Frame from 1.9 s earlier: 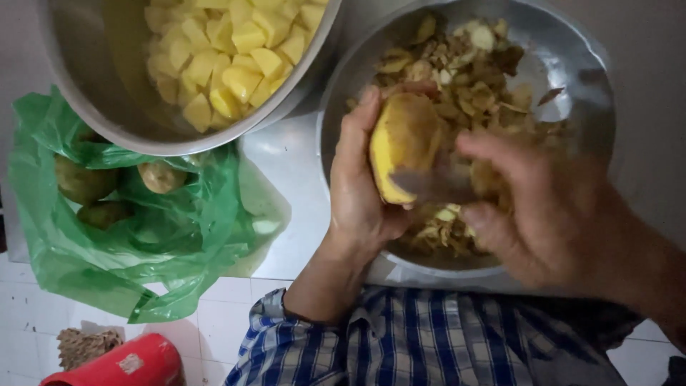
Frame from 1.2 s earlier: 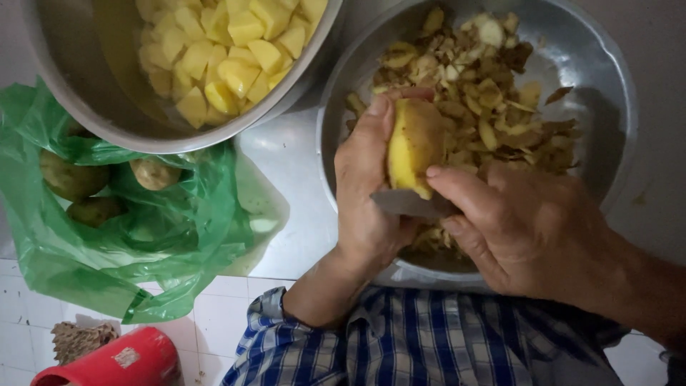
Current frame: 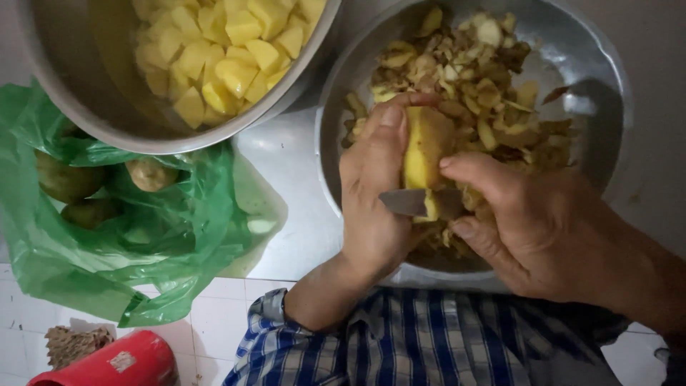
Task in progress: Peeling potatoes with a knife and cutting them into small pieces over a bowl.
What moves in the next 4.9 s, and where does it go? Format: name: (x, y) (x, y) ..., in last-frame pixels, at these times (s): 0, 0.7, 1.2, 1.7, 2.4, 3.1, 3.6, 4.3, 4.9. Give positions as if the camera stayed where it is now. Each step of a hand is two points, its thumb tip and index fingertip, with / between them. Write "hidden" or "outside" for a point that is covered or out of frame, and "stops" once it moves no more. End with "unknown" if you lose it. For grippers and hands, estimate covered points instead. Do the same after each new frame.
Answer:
partly peeled yellow potato: (427, 148) (425, 160) (409, 148) (424, 167) (423, 168) (432, 194) (427, 176) (419, 164) (407, 157)
small paring knife: (434, 203) (462, 158) (428, 209) (442, 193) (428, 202) (440, 182) (434, 208) (469, 99) (423, 214)
left hand: (383, 115)/(436, 103) (393, 121)/(438, 95) (369, 111)/(420, 97) (383, 133)/(435, 108) (386, 142)/(429, 111) (391, 145)/(443, 120) (416, 159)/(443, 119) (385, 125)/(438, 100) (376, 111)/(430, 102)
right hand: (460, 226)/(454, 162) (487, 200)/(468, 151) (461, 226)/(455, 161) (466, 219)/(463, 163) (449, 221)/(449, 166) (463, 206)/(461, 170) (459, 228)/(460, 151) (516, 158)/(488, 86) (458, 232)/(448, 165)

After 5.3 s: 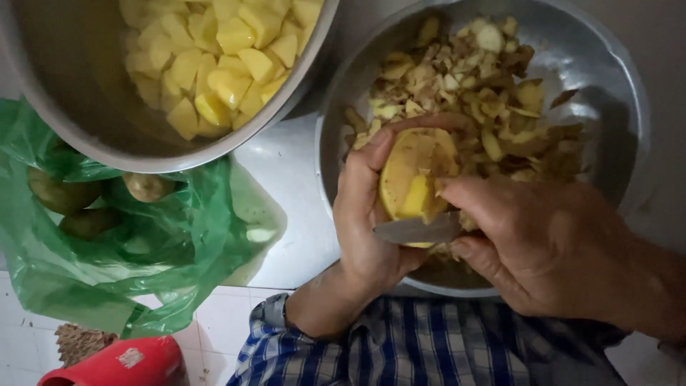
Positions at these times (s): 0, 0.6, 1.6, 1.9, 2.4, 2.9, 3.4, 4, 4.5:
partly peeled yellow potato: (418, 180) (425, 186) (437, 212) (443, 206) (451, 227) (419, 190) (434, 215) (429, 208) (443, 224)
small paring knife: (431, 228) (436, 215) (435, 200) (442, 216) (489, 168) (435, 231) (457, 190) (443, 233) (466, 180)
left hand: (386, 138)/(445, 124) (394, 142)/(453, 130) (434, 174)/(461, 148) (411, 173)/(467, 149) (432, 196)/(476, 168) (383, 154)/(435, 142) (396, 166)/(458, 154) (395, 164)/(455, 152) (410, 187)/(464, 157)
right hand: (459, 244)/(450, 184) (463, 229)/(459, 170) (470, 227)/(470, 161) (475, 234)/(472, 156) (513, 201)/(505, 157) (474, 249)/(466, 168) (483, 220)/(476, 180) (482, 244)/(480, 186) (514, 218)/(499, 177)

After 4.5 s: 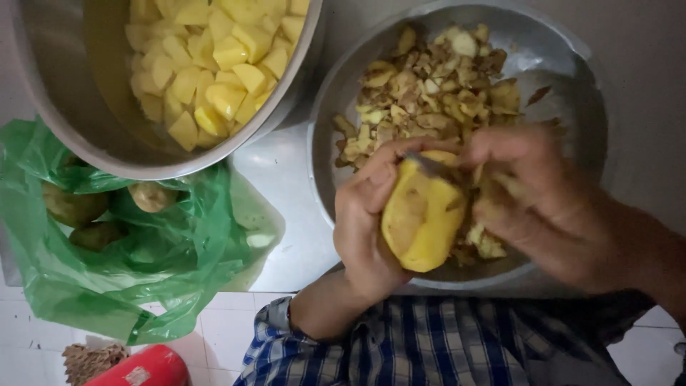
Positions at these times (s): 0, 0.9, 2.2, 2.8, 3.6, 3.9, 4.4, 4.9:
partly peeled yellow potato: (424, 211) (410, 193) (383, 190) (375, 191) (382, 188) (382, 193) (382, 190) (396, 195)
small paring knife: (446, 172) (433, 200) (453, 203) (432, 205) (435, 201) (441, 200) (448, 203) (455, 203)
left hand: (391, 177)/(442, 149) (375, 153)/(436, 140) (351, 148)/(411, 135) (330, 151)/(396, 129) (348, 148)/(406, 130) (337, 150)/(404, 131) (345, 151)/(404, 134) (366, 151)/(421, 140)
right hand: (492, 204)/(477, 167) (461, 221)/(461, 168) (513, 226)/(474, 175) (482, 230)/(440, 186) (492, 236)/(453, 189) (487, 236)/(452, 196) (511, 235)/(470, 184) (513, 236)/(468, 181)

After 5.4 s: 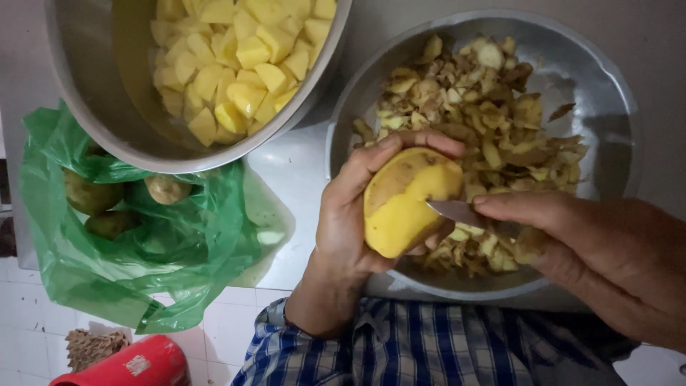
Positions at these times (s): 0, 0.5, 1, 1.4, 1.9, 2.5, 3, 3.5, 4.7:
partly peeled yellow potato: (409, 199) (398, 194) (398, 193) (402, 187) (437, 203) (423, 193) (427, 203) (432, 205) (423, 213)
small paring knife: (469, 214) (457, 219) (445, 200) (444, 173) (447, 198) (446, 233) (443, 242) (442, 230) (480, 123)
left hand: (394, 141)/(457, 149) (368, 151)/(421, 137) (364, 148)/(421, 133) (365, 149)/(415, 127) (422, 169)/(459, 145) (382, 166)/(429, 147) (385, 207)/(414, 168) (386, 204)/(418, 170) (400, 160)/(461, 171)
right hand: (531, 245)/(481, 195) (524, 259)/(480, 203) (496, 249)/(471, 199) (486, 225)/(473, 170) (486, 224)/(473, 174) (484, 257)/(474, 167) (465, 264)/(468, 177) (462, 257)/(461, 176) (526, 174)/(505, 136)

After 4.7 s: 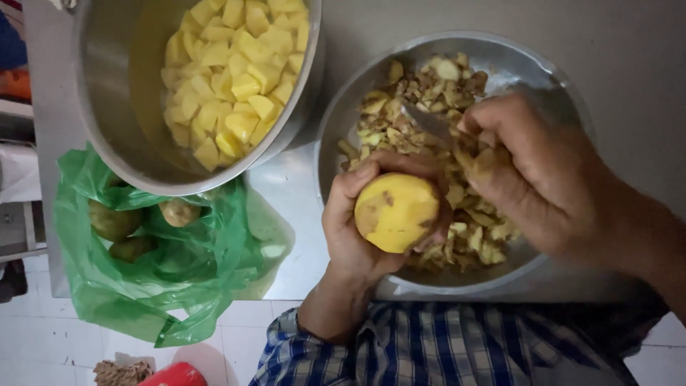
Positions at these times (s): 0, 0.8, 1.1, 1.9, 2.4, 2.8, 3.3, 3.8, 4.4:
partly peeled yellow potato: (397, 212) (396, 184) (396, 187) (400, 193) (399, 188) (402, 196) (396, 188) (399, 195) (404, 200)
small paring knife: (439, 129) (406, 235) (408, 230) (417, 222) (417, 227) (415, 214) (415, 224) (410, 208) (406, 219)
left hand: (372, 167)/(427, 172) (355, 145)/(399, 131) (361, 153)/(398, 140) (371, 167)/(397, 142) (368, 160)/(400, 136) (371, 169)/(400, 144) (364, 163)/(395, 135) (367, 168)/(392, 146) (373, 173)/(396, 153)
right hand: (481, 169)/(466, 138) (441, 253)/(428, 195) (441, 248)/(428, 186) (448, 241)/(436, 178) (447, 245)/(433, 180) (444, 229)/(432, 182) (446, 241)/(434, 174) (437, 230)/(427, 181) (435, 238)/(429, 191)

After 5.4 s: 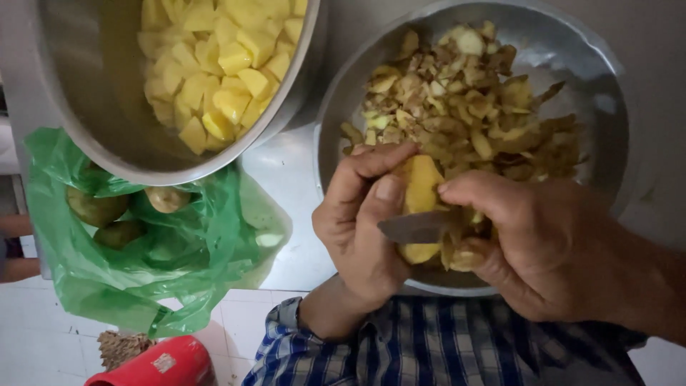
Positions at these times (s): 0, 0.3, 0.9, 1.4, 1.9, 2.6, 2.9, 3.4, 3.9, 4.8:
partly peeled yellow potato: (421, 204) (395, 195) (405, 186) (413, 190) (420, 201) (422, 194) (430, 208) (411, 196) (426, 215) (425, 210)
small paring knife: (431, 226) (425, 170) (418, 229) (414, 213) (444, 136) (423, 225) (434, 200) (422, 229) (437, 215) (422, 240)
left hand: (387, 178)/(406, 153) (358, 152)/(394, 139) (397, 166)/(414, 138) (426, 198)/(412, 144) (393, 153)/(428, 151) (383, 160)/(406, 145) (394, 174)/(418, 153) (388, 157)/(428, 149) (399, 171)/(430, 158) (388, 198)/(412, 164)
right hand: (463, 253)/(452, 183) (484, 222)/(462, 159) (453, 244)/(437, 182) (451, 229)/(442, 173) (486, 188)/(466, 140) (454, 248)/(450, 171) (475, 236)/(462, 176) (459, 247)/(451, 173) (466, 242)/(465, 178) (454, 258)/(451, 191)

